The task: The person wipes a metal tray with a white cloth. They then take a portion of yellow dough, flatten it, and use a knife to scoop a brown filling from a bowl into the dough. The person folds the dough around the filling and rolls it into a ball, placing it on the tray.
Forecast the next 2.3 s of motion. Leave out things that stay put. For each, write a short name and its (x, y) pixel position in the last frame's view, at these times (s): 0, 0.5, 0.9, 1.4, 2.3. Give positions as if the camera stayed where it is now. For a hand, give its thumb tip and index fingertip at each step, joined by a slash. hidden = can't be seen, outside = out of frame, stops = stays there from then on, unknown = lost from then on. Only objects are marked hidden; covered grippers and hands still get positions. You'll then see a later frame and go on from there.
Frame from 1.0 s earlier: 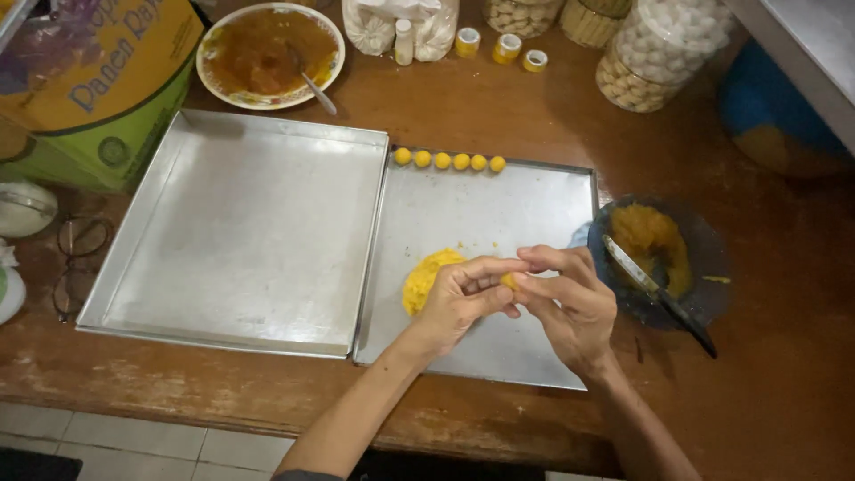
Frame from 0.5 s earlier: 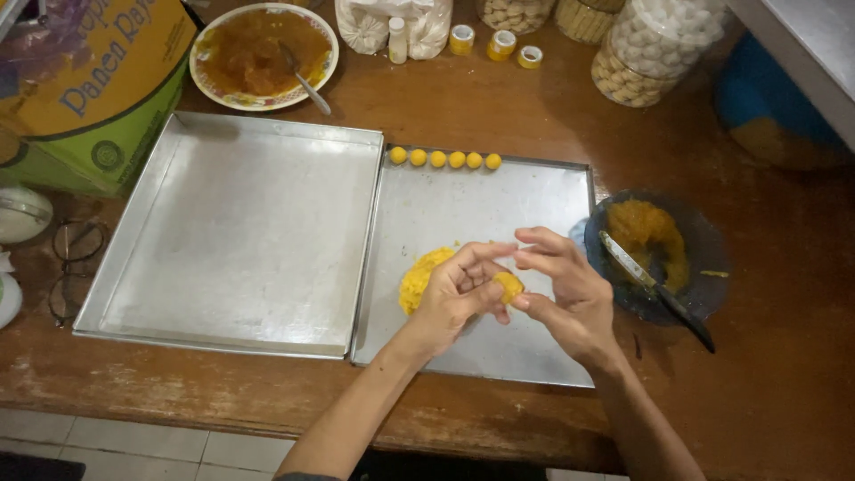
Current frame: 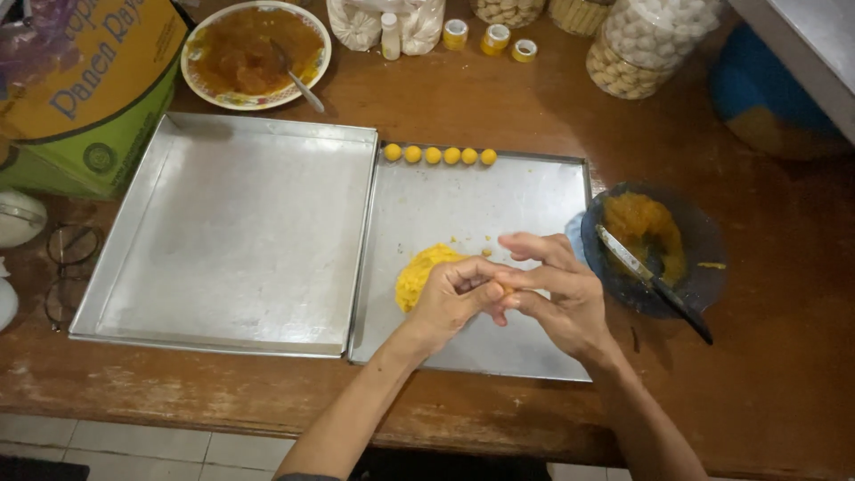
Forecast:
small yellow filled dough ball: (508, 289) (474, 280) (446, 273) (465, 271) (495, 268)
left hand: (504, 286)/(516, 274) (436, 234)/(500, 214) (383, 207)/(467, 180) (409, 215)/(491, 195) (490, 264)/(501, 247)
right hand: (502, 300)/(499, 270) (468, 304)/(469, 255) (459, 368)/(444, 279) (447, 338)/(436, 269) (477, 290)/(494, 236)

